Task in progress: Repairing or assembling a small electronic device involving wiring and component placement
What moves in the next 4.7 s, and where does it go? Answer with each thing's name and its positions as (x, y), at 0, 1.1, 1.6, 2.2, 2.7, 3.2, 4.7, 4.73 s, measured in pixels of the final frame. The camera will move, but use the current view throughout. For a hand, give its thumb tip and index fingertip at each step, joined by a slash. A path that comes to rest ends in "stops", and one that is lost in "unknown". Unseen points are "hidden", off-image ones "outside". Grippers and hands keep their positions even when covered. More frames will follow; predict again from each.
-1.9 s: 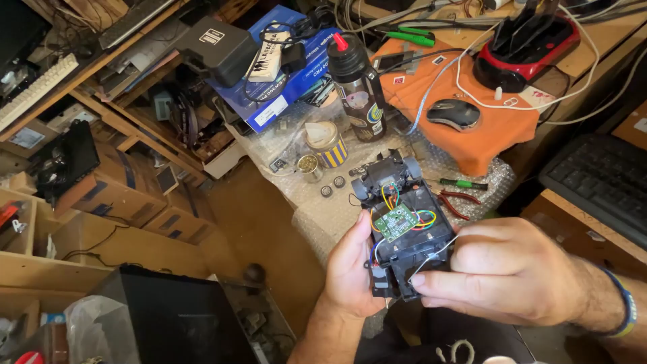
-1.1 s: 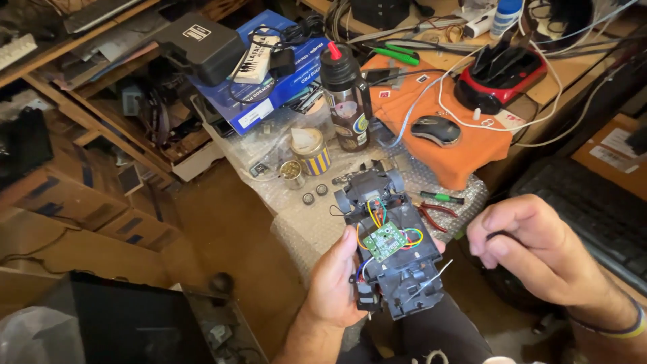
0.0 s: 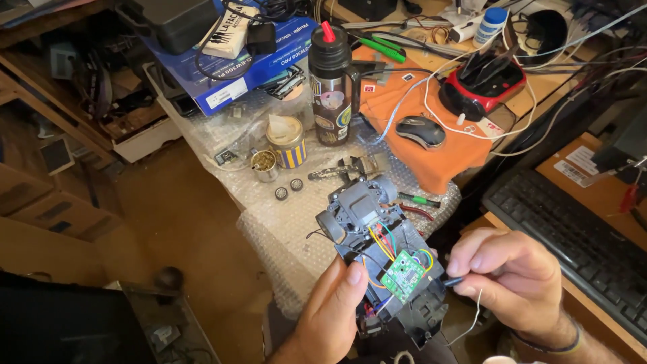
toy car chassis with green circuit board: (389, 263) (265, 261) (174, 329) (213, 312) (270, 242) (302, 234) (274, 264) (276, 263)
paintbrush with paint-stained handle: (344, 170) (344, 170) (344, 170) (340, 166) (431, 187) (443, 219) (333, 239) (333, 240)
small black plastic piece: (454, 281) (364, 230) stops
left hand: (361, 265)/(379, 223) (228, 267)/(278, 233) (128, 348)/(198, 292) (169, 325)/(233, 278) (238, 250)/(283, 217) (269, 236)/(305, 209) (252, 276)/(281, 247) (260, 280)/(279, 255)
right hand: (461, 288)/(481, 270) (365, 232)/(363, 225) (366, 194)/(357, 182) (364, 173)/(351, 153) (420, 197)/(408, 184) (433, 234)/(420, 212) (342, 259)/(338, 248) (344, 262)/(339, 252)

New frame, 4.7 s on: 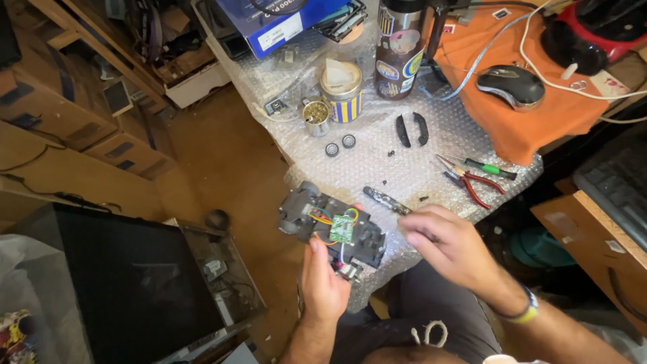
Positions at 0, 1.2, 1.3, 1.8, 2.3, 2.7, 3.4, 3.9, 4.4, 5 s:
toy car chassis with green circuit board: (336, 229) (366, 240) (366, 241) (366, 247) (367, 249) (366, 250) (366, 247) (364, 246) (365, 236) (345, 230)
paintbrush with paint-stained handle: (402, 210) (416, 236) (416, 236) (416, 236) (416, 236) (416, 236) (416, 236) (416, 236) (416, 236) (424, 220)
left hand: (319, 244)/(338, 219) (353, 255)/(371, 211) (352, 258)/(370, 213) (353, 263)/(365, 212) (353, 265)/(367, 226) (352, 266)/(372, 220) (349, 259)/(361, 219) (349, 259)/(365, 217) (346, 262)/(359, 261) (312, 230)/(359, 201)
right hand: (409, 234)/(402, 222) (431, 283)/(431, 274) (433, 287)/(434, 273) (439, 280)/(439, 270) (438, 288)/(440, 276) (436, 295)/(439, 285) (431, 303)/(439, 296) (432, 293)/(432, 277) (439, 311)/(436, 264) (442, 231)/(446, 213)

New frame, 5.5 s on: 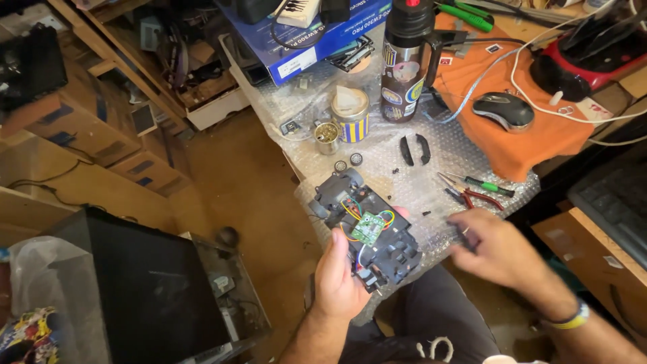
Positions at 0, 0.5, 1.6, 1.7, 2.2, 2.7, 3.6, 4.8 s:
toy car chassis with green circuit board: (367, 230) (387, 217) (402, 231) (403, 228) (410, 230) (409, 223) (404, 215) (403, 218)
paintbrush with paint-stained handle: (455, 233) (533, 186) (479, 191) (489, 198) (506, 198) (521, 199) (496, 190) (523, 173)
left hand: (335, 229)/(387, 209) (363, 220)/(400, 200) (374, 219)/(411, 209) (385, 229)/(404, 211) (387, 219)/(416, 206) (396, 228)/(412, 207) (383, 205)/(413, 187) (378, 211)/(405, 191)
right hand: (453, 250)/(449, 220) (480, 218)/(469, 191) (468, 222)/(439, 210) (449, 240)/(425, 230) (454, 240)/(427, 228) (468, 232)/(443, 218) (451, 228)/(449, 222) (451, 227)/(470, 219)

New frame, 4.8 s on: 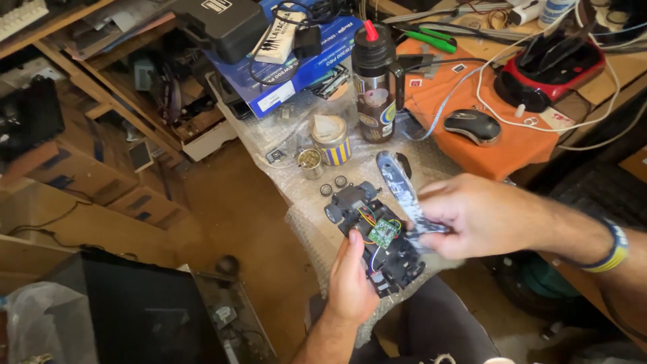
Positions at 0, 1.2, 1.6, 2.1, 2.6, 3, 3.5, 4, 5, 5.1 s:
toy car chassis with green circuit board: (377, 237) (346, 265) (352, 272) (348, 263) (357, 266) (357, 276) (359, 268) (370, 266) (364, 265) (364, 266)
paintbrush with paint-stained handle: (409, 205) (396, 248) (406, 263) (406, 263) (406, 263) (406, 263) (406, 263) (406, 263) hidden hidden
small black plastic piece: hidden hidden hidden hidden hidden (435, 282) (425, 275) (431, 271) (426, 275) (421, 276)
left hand: (352, 233)/(378, 211) (313, 266)/(362, 234) (319, 278)/(368, 239) (325, 277)/(367, 244) (340, 283)/(379, 249) (321, 282)/(374, 244) (326, 275)/(380, 244) (341, 279)/(370, 256) (328, 270)/(391, 246) (326, 268)/(394, 246)
right hand: (416, 243)/(434, 234) (407, 245)/(405, 234) (413, 232)/(410, 225) (439, 282)/(414, 269) (436, 308)/(406, 285) (439, 301)/(436, 280) (435, 280)/(425, 269) (438, 274)/(436, 266) (439, 277)/(428, 271) (439, 279)/(430, 272)

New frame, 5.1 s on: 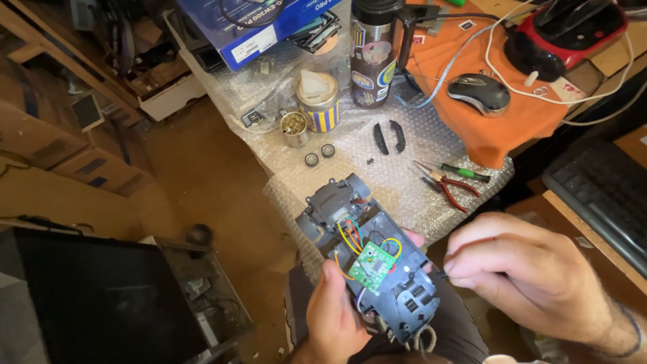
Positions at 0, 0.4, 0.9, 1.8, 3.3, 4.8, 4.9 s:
toy car chassis with green circuit board: (370, 260) (373, 262) (374, 258) (375, 252) (379, 245) stops
small black plastic piece: (442, 275) (442, 279) (432, 265) (426, 258) stops
left hand: (326, 263)/(405, 236) (329, 273)/(406, 237) (347, 276)/(389, 234) (355, 264)/(384, 253) (338, 245)/(391, 223) (337, 242)/(394, 218) (337, 243)/(393, 216)
right hand: (464, 280)/(452, 270) (450, 294)/(446, 273) (440, 283)/(433, 265) (440, 268)/(431, 260) (453, 283)/(434, 267) (447, 275)/(435, 257) (447, 281)/(435, 258)

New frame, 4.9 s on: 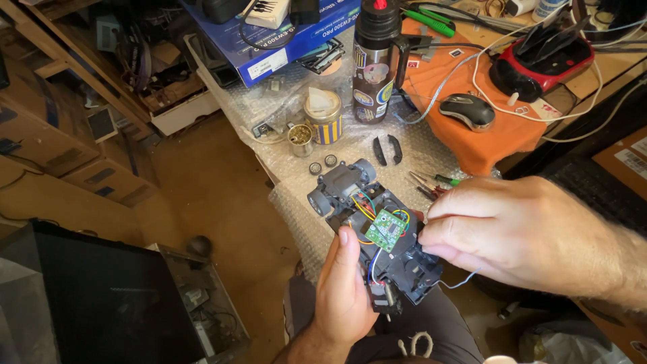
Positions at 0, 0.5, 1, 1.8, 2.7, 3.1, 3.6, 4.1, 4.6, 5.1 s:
toy car chassis with green circuit board: (379, 232) (379, 231) (381, 236) (386, 242) (392, 242) (394, 250) (400, 253) (413, 250) (423, 243) (415, 243)
small black plastic piece: (420, 239) (422, 241) (425, 250) (431, 255) (441, 253) hidden hidden hidden hidden hidden
left hand: (343, 229)/(392, 207) (343, 230)/(392, 209) (345, 243)/(381, 220) (357, 244)/(393, 214) (358, 243)/(403, 212) (354, 252)/(416, 225) (360, 252)/(434, 235) (373, 249)/(443, 236) (385, 235)/(439, 211) (375, 232)/(423, 211)
right hand: (436, 256)/(426, 240) (442, 259)/(429, 246) (452, 250)/(433, 251) (448, 269)/(438, 259) (458, 273)/(451, 252) (474, 283)/(475, 255) (476, 303)/(468, 275) (502, 280)/(475, 263) (502, 268)/(467, 264) (498, 274)/(467, 263)

